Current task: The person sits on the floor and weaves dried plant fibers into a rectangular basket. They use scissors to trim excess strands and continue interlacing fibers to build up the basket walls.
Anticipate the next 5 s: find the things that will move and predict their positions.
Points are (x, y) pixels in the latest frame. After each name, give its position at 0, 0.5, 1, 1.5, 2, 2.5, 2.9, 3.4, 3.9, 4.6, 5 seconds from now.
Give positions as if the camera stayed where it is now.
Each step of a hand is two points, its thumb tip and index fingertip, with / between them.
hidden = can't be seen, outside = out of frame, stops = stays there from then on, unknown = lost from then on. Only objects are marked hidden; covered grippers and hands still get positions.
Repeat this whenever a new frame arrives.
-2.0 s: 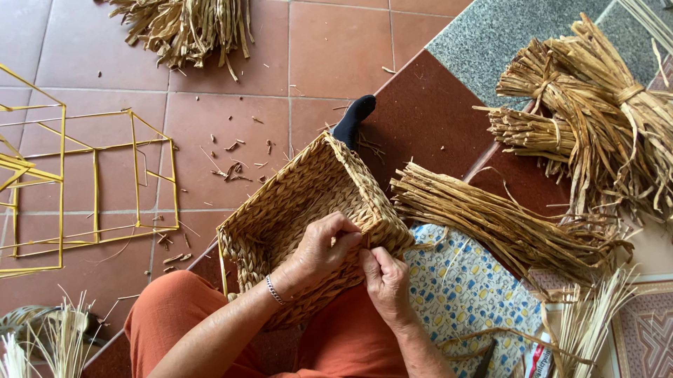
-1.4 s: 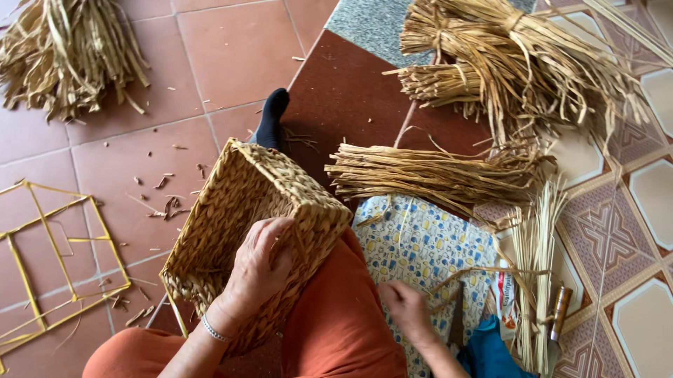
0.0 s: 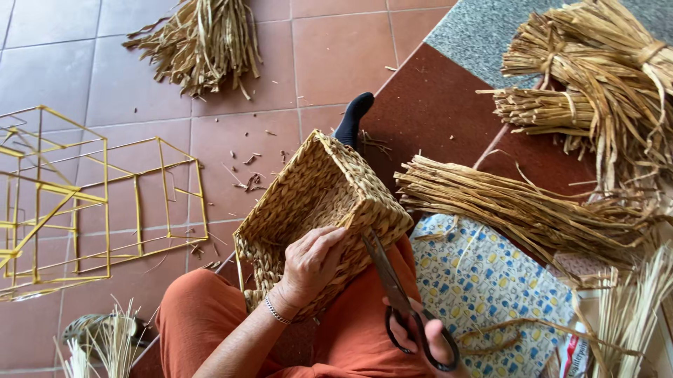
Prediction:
woven rectangular basket: (319, 223) (319, 220) (323, 220) (316, 226) (318, 223) (318, 223) (314, 217) (320, 226) (320, 239) (318, 234) (319, 233)
black-handled scissors: (402, 305) (383, 279) (384, 298) (449, 339) (445, 347) stops
left hand: (341, 240)/(342, 230) (345, 246)/(346, 235) (332, 244)/(334, 233) (320, 215)/(323, 211) (318, 213)/(320, 204) (318, 214)/(320, 207) (310, 213)/(312, 206) (323, 220)/(326, 216) (312, 268)/(316, 264) (319, 268)/(321, 263) (321, 270)/(323, 264)
right hand: (439, 315)/(385, 295) (413, 286)/(367, 279) (402, 309)/(375, 285) (435, 348)/(458, 326) (470, 288)/(468, 287) (534, 236)/(533, 236) (483, 262)/(491, 273) (495, 220)/(498, 209) (481, 237)/(484, 239) (477, 204)/(473, 196) (474, 231)/(471, 228)

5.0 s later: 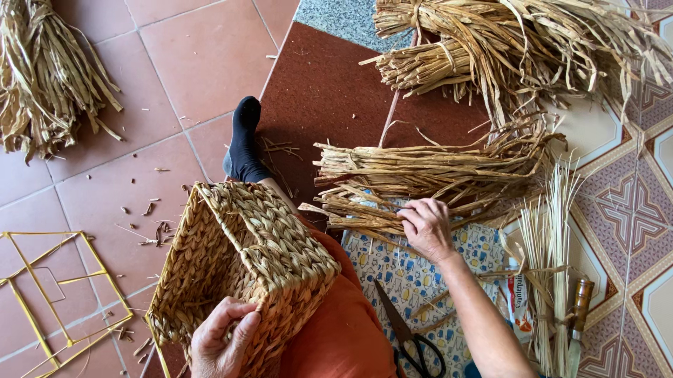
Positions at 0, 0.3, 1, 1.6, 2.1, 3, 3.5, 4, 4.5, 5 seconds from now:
long flat dried fiber strand: hidden hidden hidden hidden hidden hidden hidden (412, 132) (354, 220) (272, 240)
left hand: (255, 316)/(256, 308) (253, 318)/(254, 309) (254, 319)/(254, 311) (255, 319)/(255, 311) (256, 317)/(255, 309) (255, 315)/(256, 306) (256, 314)/(256, 304) (258, 300)/(260, 291) (306, 261)/(268, 205) (121, 265)/(142, 254)
right hand: (398, 209)/(395, 207) (391, 176)/(397, 140) (389, 203)/(392, 200) (402, 172)/(403, 174) (411, 166)/(413, 158) (433, 165)/(433, 162) (399, 170)/(401, 166) (420, 158)/(420, 152) (379, 212)/(373, 211) (409, 189)/(407, 187)

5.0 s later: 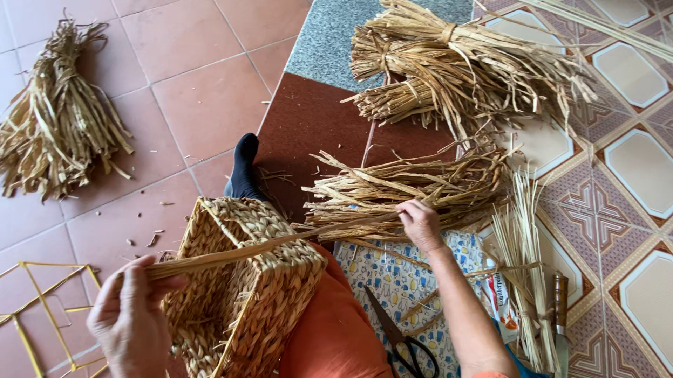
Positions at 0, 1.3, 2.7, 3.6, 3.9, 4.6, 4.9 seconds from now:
black-handled scissors: (395, 336) (400, 338) (446, 305) (449, 318) (451, 325) outside outside
long flat dried fiber strand: (268, 247) (328, 280) (312, 313) (296, 300) (279, 305) (301, 333) (297, 330)
left hand: (137, 267)/(154, 259) (268, 324)/(276, 312) (198, 342)/(199, 323) (142, 325)/(149, 315) (146, 328)/(146, 312) (264, 317)/(259, 313) (245, 320)/(255, 309)
right hand: (389, 201)/(386, 199) (391, 356)/(405, 317) (462, 296)/(424, 295) (459, 310)/(426, 306) (440, 321)/(431, 319) (343, 332)/(339, 311) (285, 311)/(277, 291)

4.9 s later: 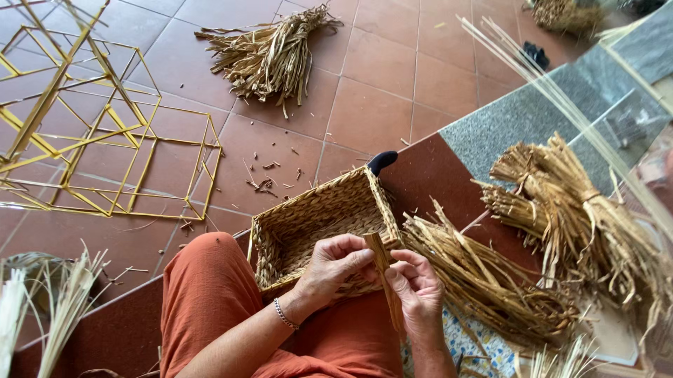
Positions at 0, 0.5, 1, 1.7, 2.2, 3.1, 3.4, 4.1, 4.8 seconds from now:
long flat dried fiber strand: (390, 289) (386, 280) (386, 291) (387, 304) (372, 306) (343, 224) (287, 245) (245, 292) (265, 308)
narrow dried fiber strip: hidden hidden hidden hidden hidden (469, 256) (491, 303) outside outside
left hand: (366, 253)/(373, 252) (380, 247)/(383, 245) (383, 263)/(383, 258) (382, 261)/(379, 257) (377, 256)/(378, 257) (289, 209)/(297, 209) (179, 211)/(184, 211) (102, 244)/(107, 241) (198, 294)/(188, 286)
right hand: (389, 271)/(392, 254) (389, 254)/(392, 246) (395, 257)/(396, 262) (402, 262)/(397, 258) (392, 267)/(393, 258) (511, 264)/(499, 262) (579, 329)/(569, 321) outside (339, 374)/(305, 355)

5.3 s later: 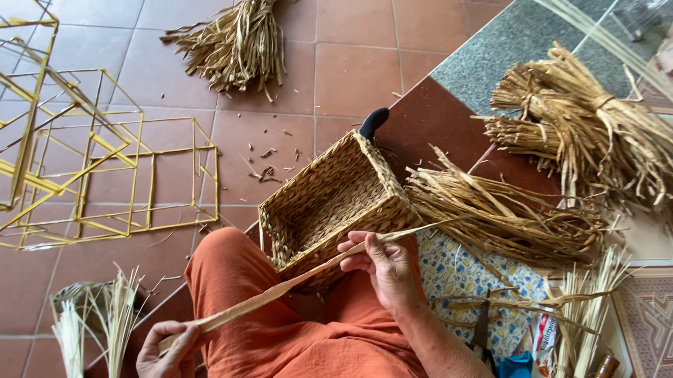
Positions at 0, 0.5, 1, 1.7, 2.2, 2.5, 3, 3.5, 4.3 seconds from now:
long flat dried fiber strand: (305, 277) (345, 250) (370, 233) (403, 196) (411, 204) (408, 221) (410, 226) (411, 229) (410, 241)
left hand: (192, 325)/(185, 323) (222, 316)/(216, 312) (251, 307)/(244, 289) (384, 219)/(385, 218) (388, 228)/(388, 230) (399, 247)/(393, 239) (398, 253)/(393, 250) (397, 262)/(388, 261) (384, 268)/(386, 266)
right hand: (373, 240)/(352, 240) (418, 197)/(411, 195) (452, 168)/(446, 157) (395, 214)/(392, 208) (404, 219)/(399, 217) (421, 208)/(415, 206) (430, 200)/(427, 197) (433, 192)/(431, 187) (457, 175)/(449, 177)

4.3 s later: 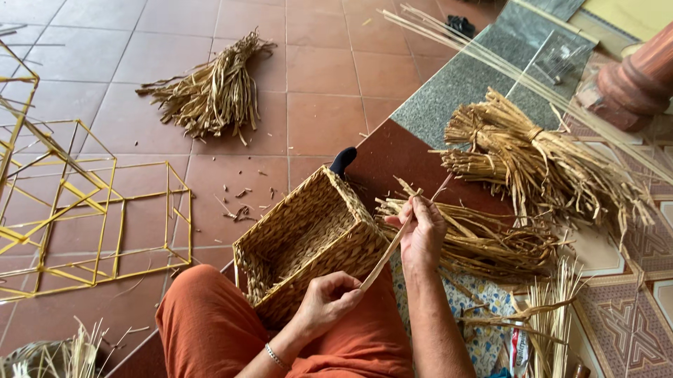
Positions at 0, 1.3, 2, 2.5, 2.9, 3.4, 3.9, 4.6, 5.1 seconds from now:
long flat dried fiber strand: (381, 265) (446, 278) (431, 278) (428, 271) stops
left hand: (359, 293)/(361, 291) (354, 323)/(354, 320) (347, 242)/(350, 241) (349, 243)/(355, 241) (350, 243)/(356, 242) (353, 246)/(356, 245) (353, 245)/(357, 245) (358, 239)/(360, 238) (357, 237)/(361, 232)
right hand: (417, 200)/(410, 202) (570, 206)/(552, 216) (362, 245)/(364, 250) (363, 244)/(365, 250) (363, 244)/(367, 247) (365, 247)/(367, 250) (365, 243)/(369, 247) stops

